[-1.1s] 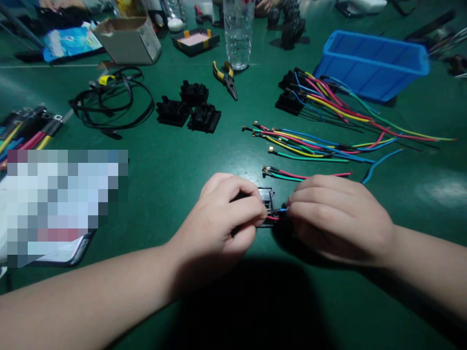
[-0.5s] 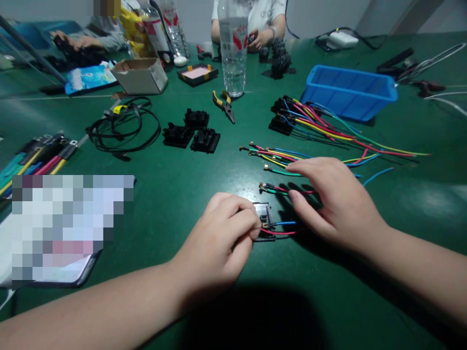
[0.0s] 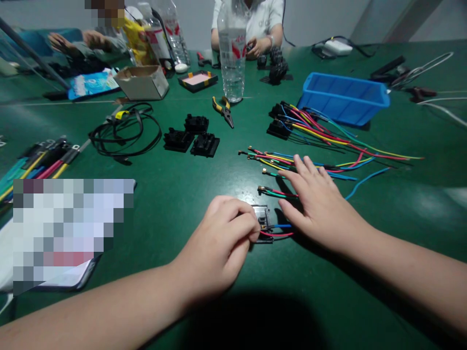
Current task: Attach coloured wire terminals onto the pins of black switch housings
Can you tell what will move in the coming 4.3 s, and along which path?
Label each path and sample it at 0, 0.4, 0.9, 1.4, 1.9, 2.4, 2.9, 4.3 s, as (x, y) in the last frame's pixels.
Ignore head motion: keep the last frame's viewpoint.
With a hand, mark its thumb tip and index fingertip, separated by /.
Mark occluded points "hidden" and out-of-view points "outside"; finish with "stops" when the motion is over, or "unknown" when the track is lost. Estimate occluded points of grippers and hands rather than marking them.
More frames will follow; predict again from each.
bunch of coloured wires: (293, 169) (293, 170) (294, 170) (292, 175) (289, 183) stops
right hand: (279, 200)/(279, 175) (282, 199)/(278, 180) (281, 192)/(282, 169) (283, 192)/(281, 176) (285, 194)/(282, 186) (286, 198)/(283, 195) (284, 198)/(279, 189) (284, 199)/(276, 186)

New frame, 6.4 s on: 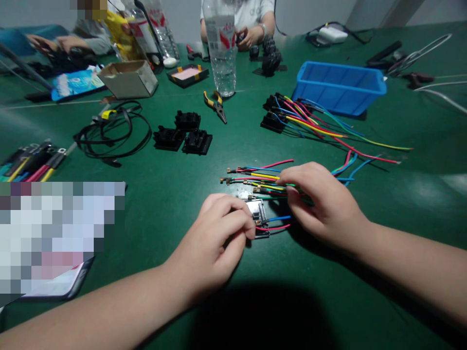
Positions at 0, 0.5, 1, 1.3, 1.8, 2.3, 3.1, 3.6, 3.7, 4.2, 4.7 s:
blue wire with terminal: (347, 180) (347, 180) (347, 180) (312, 190) (337, 203) (348, 209) (307, 184) (314, 185) (310, 186) (306, 186) (314, 189)
bunch of coloured wires: (280, 180) (280, 181) (280, 181) (280, 180) (284, 165) stops
left hand: (240, 228)/(252, 243) (240, 228)/(251, 242) (241, 227)/(252, 242) (240, 228)/(251, 242) (241, 227)/(252, 241) (240, 226)/(251, 242) (240, 225)/(251, 217) (239, 225)/(252, 222) (238, 226)/(252, 221) stops
right hand: (293, 195)/(274, 186) (281, 193)/(273, 179) (284, 193)/(278, 190) (283, 198)/(278, 198) (279, 196)/(278, 192) (278, 197)/(273, 192) (295, 197)/(271, 174) (297, 195)/(269, 178) (297, 195)/(269, 178) (294, 195)/(270, 180) (298, 191)/(277, 170)

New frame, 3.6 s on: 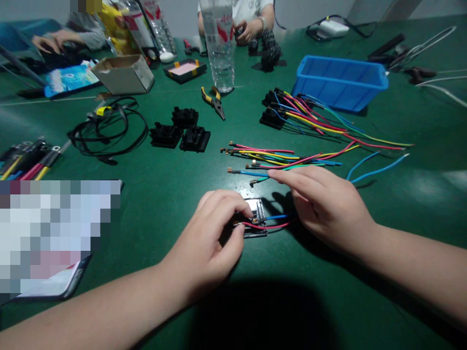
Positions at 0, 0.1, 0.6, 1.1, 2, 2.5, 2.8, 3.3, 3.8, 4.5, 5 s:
black switch housing: (248, 218) (248, 218) (247, 219) (247, 219) (238, 212) stops
blue wire with terminal: (314, 182) (310, 183) (306, 183) (313, 186) (319, 200) stops
left hand: (237, 224)/(251, 220) (236, 224)/(250, 219) (236, 225)/(251, 217) (236, 224)/(251, 216) (229, 218)/(236, 199) (230, 217)/(239, 203) (231, 217)/(243, 207) (232, 217)/(241, 205) (234, 218)/(243, 207) (234, 218)/(243, 207) (235, 220)/(249, 209)
right hand: (296, 192)/(268, 175) (296, 193)/(268, 176) (293, 193)/(269, 178) (297, 189)/(277, 167) (291, 203)/(290, 212) (290, 205)/(292, 214) (286, 206)/(287, 213) (286, 212)/(255, 205) (288, 209)/(260, 204) (286, 209)/(260, 205) (282, 214)/(260, 204)

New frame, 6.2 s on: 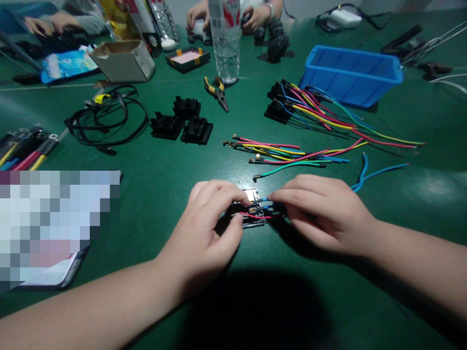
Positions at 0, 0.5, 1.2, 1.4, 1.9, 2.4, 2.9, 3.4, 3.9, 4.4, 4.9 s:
left hand: (236, 214)/(249, 207) (236, 213)/(249, 207) (236, 214)/(249, 208) (236, 214)/(249, 208) (236, 214)/(249, 207) (236, 214)/(249, 206) (236, 214)/(249, 208) (236, 213)/(246, 199) (246, 219)/(253, 202) (250, 224)/(259, 210) (252, 227)/(253, 193)
right hand: (289, 210)/(269, 204) (285, 217)/(261, 207) (285, 216)/(262, 208) (284, 215)/(261, 207) (284, 215)/(261, 209) (283, 215)/(261, 209) (282, 214)/(260, 208) (282, 218)/(261, 206) (280, 214)/(266, 207) (283, 218)/(272, 215) (282, 224)/(273, 221)

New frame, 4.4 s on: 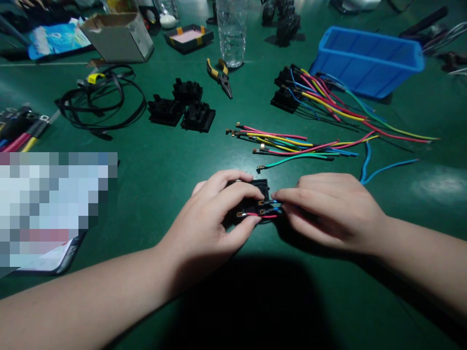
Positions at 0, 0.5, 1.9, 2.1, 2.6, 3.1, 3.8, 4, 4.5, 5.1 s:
black switch housing: (250, 201) (250, 203) (247, 210) (248, 211) (249, 209) (247, 208) (248, 209) (248, 209) (245, 211) (243, 208)
blue wire with terminal: (336, 194) (337, 198) (338, 207) stops
left hand: (253, 215)/(263, 202) (255, 219)/(258, 183) (247, 224)/(264, 192) (247, 222)/(267, 194) (252, 224)/(264, 193) (253, 220)/(262, 192) (248, 221)/(263, 193) (248, 221)/(263, 194) (248, 222)/(258, 195) (250, 221)/(256, 193)
right hand: (289, 210)/(277, 208) (286, 216)/(278, 213) (281, 228)/(282, 228) (281, 231)/(283, 229) (281, 230)/(283, 229) (282, 229)/(284, 229) (281, 229)/(283, 230) (281, 231)/(285, 231) (280, 230)/(284, 231) (279, 228)/(280, 224)

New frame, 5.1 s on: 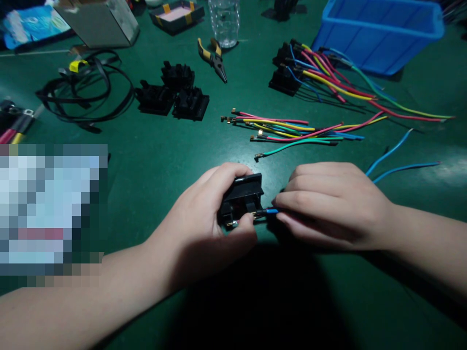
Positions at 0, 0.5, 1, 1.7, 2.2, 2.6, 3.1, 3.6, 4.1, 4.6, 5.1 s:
black switch housing: (240, 198) (240, 192) (241, 196) (240, 198) (239, 197) (243, 189) (245, 184) stops
blue wire with terminal: (341, 193) (335, 188) (338, 193) (338, 194) (338, 193) (343, 183) (346, 174) stops
left hand: (248, 211)/(254, 182) (246, 203)/(249, 167) (247, 211)/(256, 171) (244, 212)/(255, 174) (244, 211)/(254, 174) (245, 202)/(252, 172) (242, 214)/(251, 207) (246, 224)/(251, 219) (248, 222)/(255, 217) (241, 220)/(252, 216) (246, 215)/(261, 197)
right hand: (279, 217)/(280, 213) (280, 206)/(270, 199) (282, 215)/(266, 206) (283, 219)/(266, 210) (283, 218)/(263, 209) (284, 202)/(268, 193) (283, 193)/(269, 178) (286, 192)/(269, 188) (284, 188)/(267, 184) (285, 191)/(268, 184) (282, 193)/(269, 185)

